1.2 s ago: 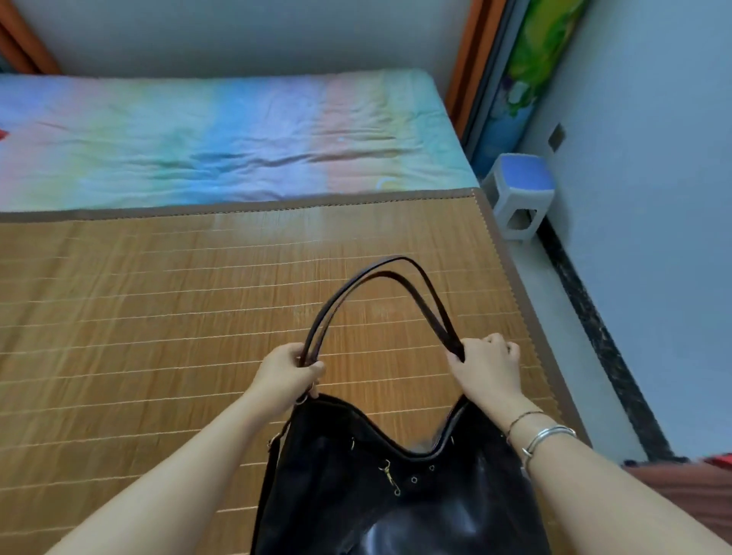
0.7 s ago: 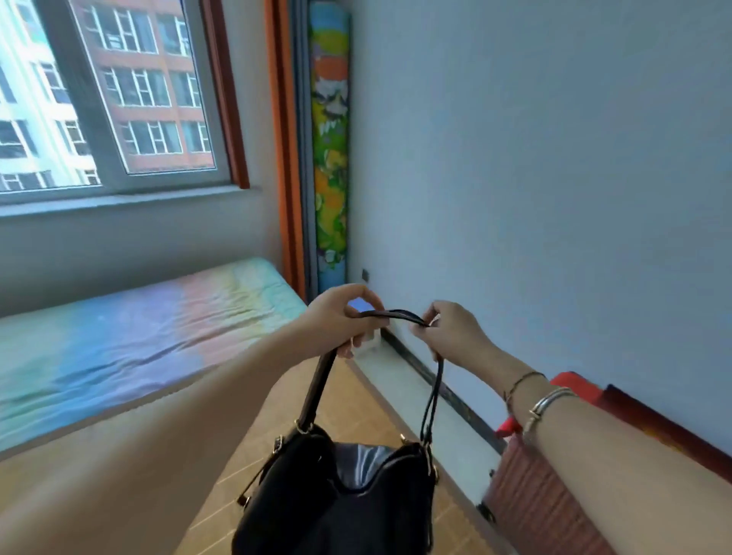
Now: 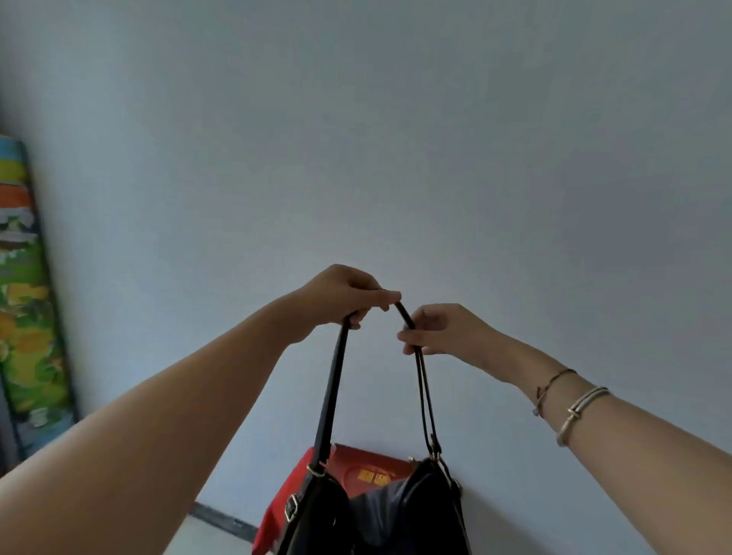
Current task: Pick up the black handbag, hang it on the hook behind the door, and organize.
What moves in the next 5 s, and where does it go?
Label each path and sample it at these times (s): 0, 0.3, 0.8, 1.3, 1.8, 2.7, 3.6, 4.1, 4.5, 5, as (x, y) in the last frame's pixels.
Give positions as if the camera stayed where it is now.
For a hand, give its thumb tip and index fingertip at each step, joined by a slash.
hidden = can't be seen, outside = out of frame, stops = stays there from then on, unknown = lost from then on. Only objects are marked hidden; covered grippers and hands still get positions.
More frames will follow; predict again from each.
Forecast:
black leather handbag: (375, 521) (597, 493) outside outside hidden hidden hidden hidden hidden hidden
left hand: (410, 294)/(394, 311) (593, 260)/(580, 278) outside outside unknown
right hand: (408, 334)/(414, 335) (597, 313)/(613, 304) outside unknown

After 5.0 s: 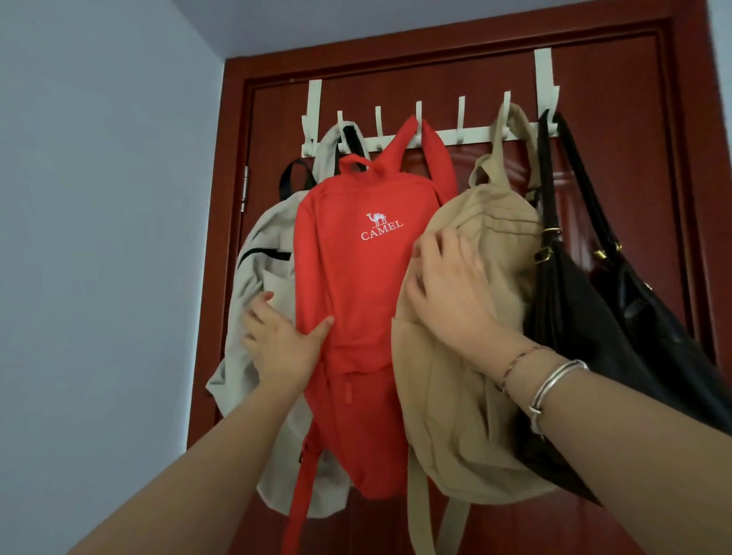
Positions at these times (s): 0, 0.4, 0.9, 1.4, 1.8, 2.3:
tan backpack: (469, 343) (408, 312) stops
red CAMEL backpack: (360, 326) (358, 309) (360, 302) (359, 313) (367, 325) (375, 334)
light gray backpack: (265, 338) (265, 338) (265, 338) (265, 338) (249, 329) (255, 337)
left hand: (328, 312)/(283, 288) (294, 260)/(284, 220) (288, 254)/(296, 219) (286, 262)/(285, 232) (243, 286)/(211, 249) (233, 291)/(225, 258)
right hand: (417, 267)/(420, 249) (403, 218)/(421, 197) (415, 221)/(431, 204) (422, 247)/(428, 224) (297, 252)/(288, 223) (280, 279)/(282, 249)

